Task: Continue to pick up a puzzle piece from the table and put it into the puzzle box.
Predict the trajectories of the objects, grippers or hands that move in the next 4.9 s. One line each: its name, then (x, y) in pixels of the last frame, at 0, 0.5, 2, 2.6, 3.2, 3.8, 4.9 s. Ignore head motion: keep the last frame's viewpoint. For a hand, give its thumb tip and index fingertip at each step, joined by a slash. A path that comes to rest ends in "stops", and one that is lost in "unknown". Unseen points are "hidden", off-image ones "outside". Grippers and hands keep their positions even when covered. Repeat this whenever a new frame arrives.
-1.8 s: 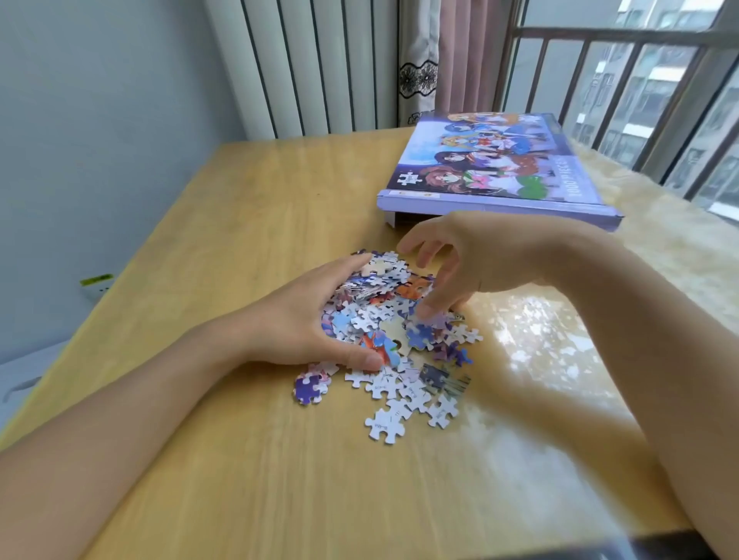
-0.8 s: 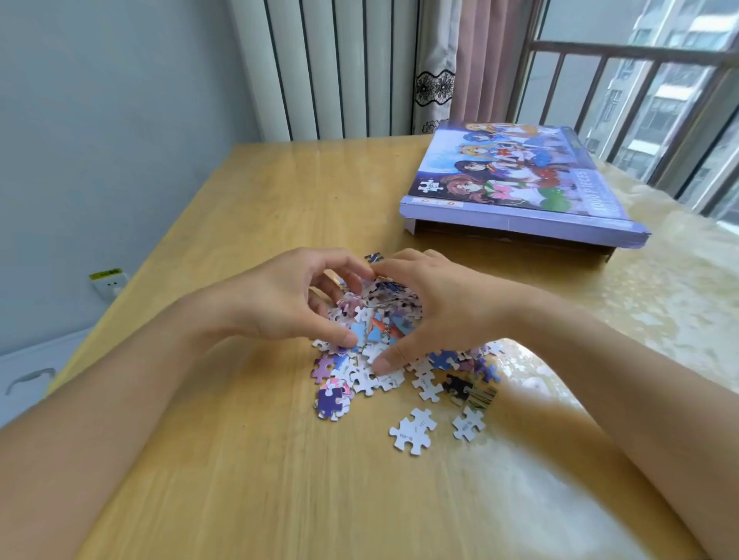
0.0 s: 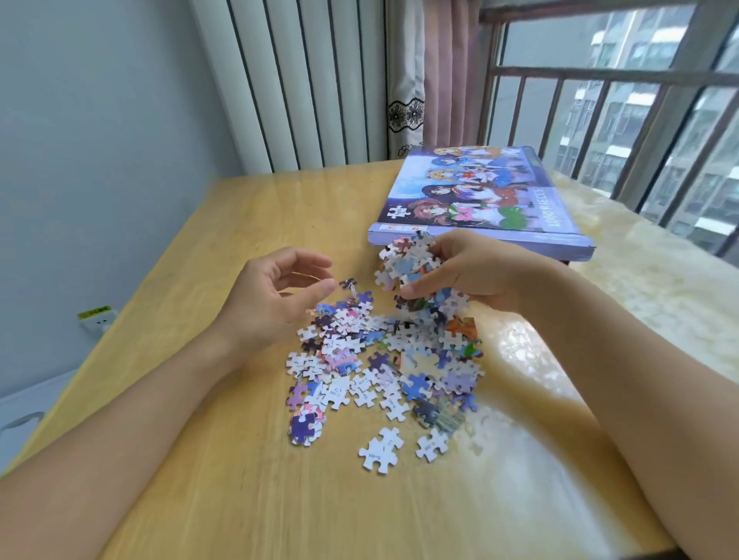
purple jigsaw puzzle box: (473, 199) (472, 196) (490, 176) (481, 70) (481, 47) (470, 115) (463, 200)
handful of puzzle pieces: (410, 266) (412, 266) (463, 198) hidden hidden hidden hidden
left hand: (337, 286)/(331, 267) (392, 224)/(396, 220) (392, 151)/(392, 157) (341, 69)/(317, 35) (360, 108)/(347, 80) (379, 137)/(387, 95) (376, 248)/(388, 220)
right hand: (403, 302)/(403, 284) (407, 293)/(401, 279) (482, 216)/(483, 194) (522, 76)/(526, 80) (524, 8)/(527, 17) (491, 157)/(482, 150) (435, 291)/(413, 278)

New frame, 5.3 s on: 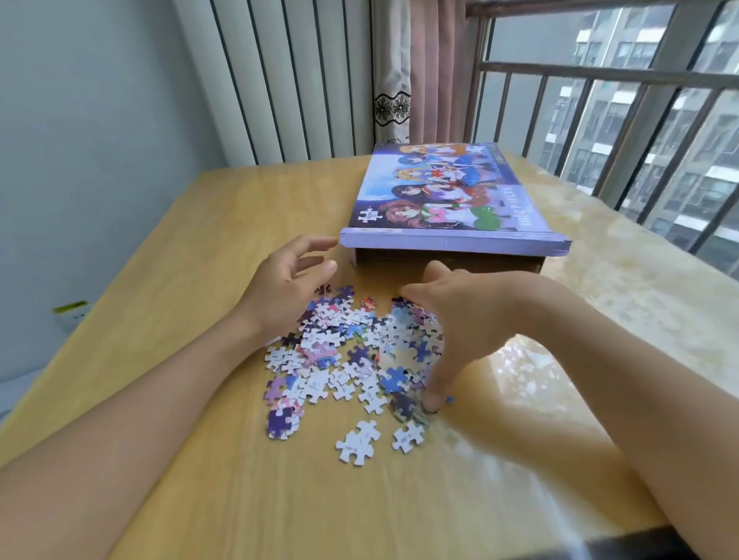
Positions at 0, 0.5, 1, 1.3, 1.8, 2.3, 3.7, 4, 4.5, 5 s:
purple jigsaw puzzle box: (445, 202) (445, 202) (445, 202) (445, 202) (445, 202) (445, 202) (461, 178) (460, 177) (454, 179) (451, 175)
handful of puzzle pieces: (387, 344) (372, 345) (349, 348) (356, 317) (388, 277) (404, 276) (440, 215) (429, 218) (427, 213) (426, 205)
left hand: (333, 262)/(340, 239) (361, 282)/(346, 260) (348, 399)/(348, 316) (360, 352)/(356, 292) (360, 293)/(369, 255) (369, 253)/(367, 188) (369, 168)/(378, 164) (373, 167)/(378, 158) (369, 161)/(376, 157) (360, 154)/(370, 152)
right hand: (420, 407)/(394, 297) (387, 406)/(370, 292) (365, 381)/(355, 316) (353, 374)/(349, 286) (362, 312)/(370, 295) (384, 306)/(386, 288) (423, 192)/(437, 193) (449, 219)/(455, 192) (465, 226)/(470, 198) (445, 241)/(457, 225)

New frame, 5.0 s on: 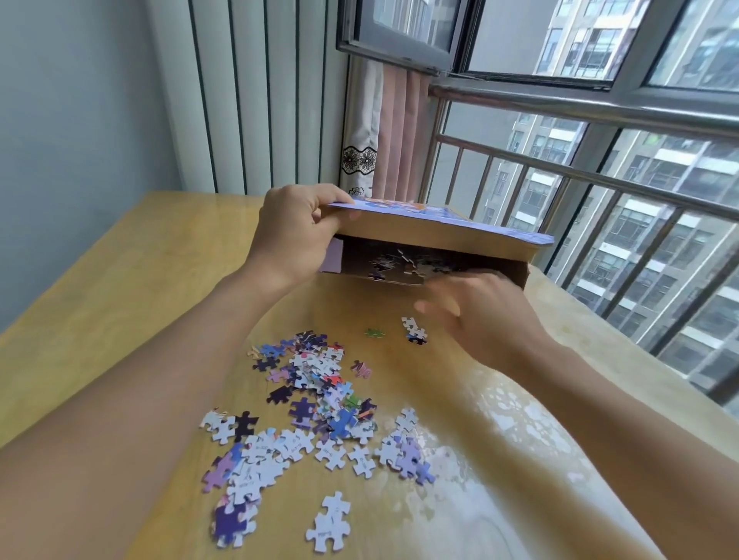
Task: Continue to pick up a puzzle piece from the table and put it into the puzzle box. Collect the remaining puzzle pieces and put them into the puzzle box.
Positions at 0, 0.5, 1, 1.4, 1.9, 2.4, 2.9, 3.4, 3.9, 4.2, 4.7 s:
purple jigsaw puzzle box: (430, 239) (436, 247) (432, 247) (421, 259) (417, 257) (410, 263) stops
handful of puzzle pieces: (406, 264) (425, 268) (409, 264) (413, 282) hidden hidden hidden hidden hidden hidden hidden
handful of puzzle pieces: (321, 398) (321, 398) (321, 398) (321, 398) (321, 398) (313, 396) (316, 419) (321, 417) (321, 423) (324, 422) (340, 396)
left hand: (348, 208)/(356, 208) (354, 211)/(363, 211) (353, 210)/(360, 213) (354, 233)/(355, 231) (349, 250)/(350, 252) (191, 533)/(257, 337) (304, 396)/(293, 338) (294, 340)/(306, 330) (302, 437)/(298, 402) (308, 421)/(303, 400) (267, 317)/(293, 340)
right hand: (420, 299)/(429, 284) (364, 325)/(362, 279) (418, 285)/(448, 301) (374, 339)/(406, 329) (342, 364)/(361, 324) (327, 462)/(318, 333) (364, 528)/(324, 353) (306, 507)/(291, 357) (327, 458)/(297, 383) (299, 511)/(296, 412) (328, 421)/(326, 408)

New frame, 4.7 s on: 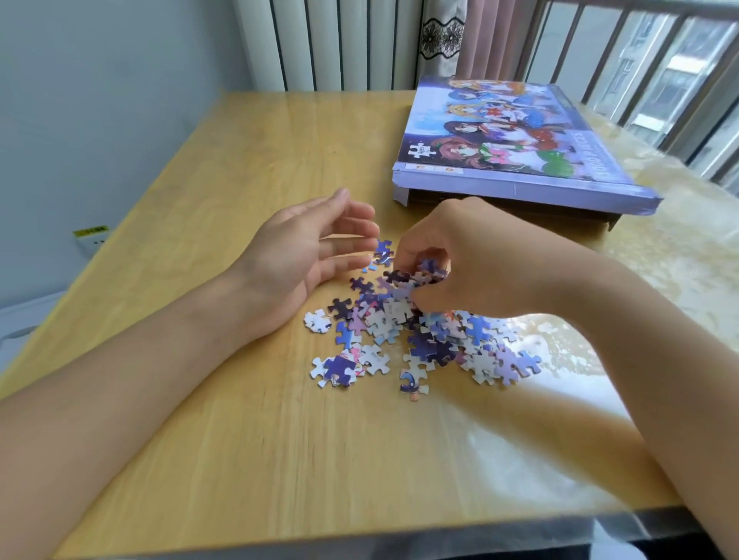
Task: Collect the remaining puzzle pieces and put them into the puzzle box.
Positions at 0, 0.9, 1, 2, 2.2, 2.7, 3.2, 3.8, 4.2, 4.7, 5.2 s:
handful of puzzle pieces: (420, 277) (347, 237) (355, 243) (350, 235) (351, 236) (354, 241) (361, 245) (352, 243) (364, 249) stops
left hand: (346, 192)/(372, 219) (337, 204)/(385, 203) (345, 210)/(394, 210) (335, 216)/(377, 206) (330, 206)/(378, 203) (346, 214)/(375, 204) (336, 219)/(374, 210) (323, 213)/(371, 208) (335, 218)/(387, 218) stops
right hand: (409, 298)/(406, 287) (470, 362)/(446, 308) (463, 357)/(446, 312) (434, 348)/(402, 266) (401, 384)/(368, 289) (423, 317)/(404, 287) (401, 291)/(379, 222) (426, 343)/(415, 311) (404, 252)/(399, 232) (493, 419)/(467, 303) (442, 397)/(450, 325)

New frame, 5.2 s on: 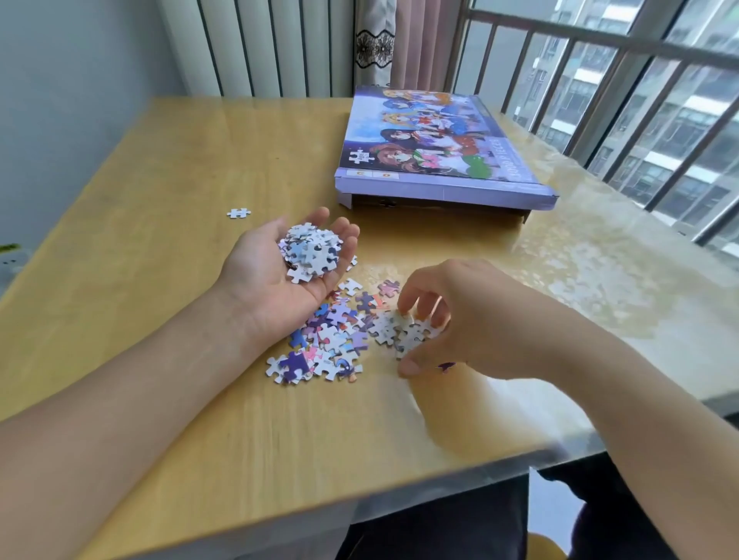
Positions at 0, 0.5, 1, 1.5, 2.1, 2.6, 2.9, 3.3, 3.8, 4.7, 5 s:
purple jigsaw puzzle box: (432, 148) (432, 148) (432, 148) (432, 148) (432, 148) (432, 148) (432, 148) (432, 148) (432, 148) (467, 65) (470, 66)
handful of puzzle pieces: (311, 251) (309, 249) (313, 253) (311, 253) (308, 250) (284, 242) (276, 238) (293, 246) (296, 246) (405, 94) (405, 86)
left hand: (286, 220)/(331, 216) (284, 217)/(331, 214) (290, 222)/(334, 217) (288, 224)/(332, 219) (281, 220)/(328, 214) (258, 215)/(297, 204) (246, 213)/(289, 200) (264, 219)/(306, 208) (273, 221)/(311, 206) (368, 73)/(393, 58) (373, 77)/(379, 78)
right hand: (393, 377)/(397, 313) (394, 369)/(401, 321) (344, 244)/(347, 204) (409, 352)/(399, 323) (408, 329)/(400, 300) (328, 382)/(303, 297) (328, 353)/(315, 329) (337, 262)/(340, 244) (451, 230)/(425, 169) (537, 35)/(515, 51) (534, 28)/(510, 42)

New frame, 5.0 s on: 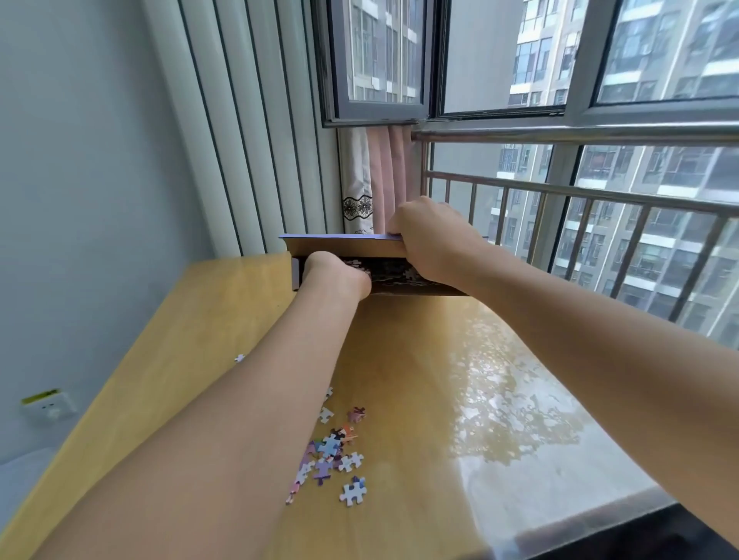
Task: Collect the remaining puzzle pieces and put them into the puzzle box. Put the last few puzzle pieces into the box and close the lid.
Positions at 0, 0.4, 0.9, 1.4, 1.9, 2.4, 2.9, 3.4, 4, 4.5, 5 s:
purple jigsaw puzzle box: (385, 263) (382, 237) (394, 204) (378, 213) (375, 289) (369, 305) stops
small bunch of puzzle pieces: (311, 395) (311, 395) (311, 395) (311, 395) (311, 395) (311, 395) (290, 408) (284, 409) (283, 406) (292, 381) (260, 393)
right hand: (423, 236)/(407, 248) (420, 205)/(407, 214) (432, 141)/(413, 153) (421, 146)/(401, 158) (398, 322)/(386, 312) (298, 400)/(314, 381) (299, 422)/(294, 389) (311, 422)/(311, 417) (331, 428)/(324, 408) (295, 374)/(295, 353) (348, 424)/(336, 399)

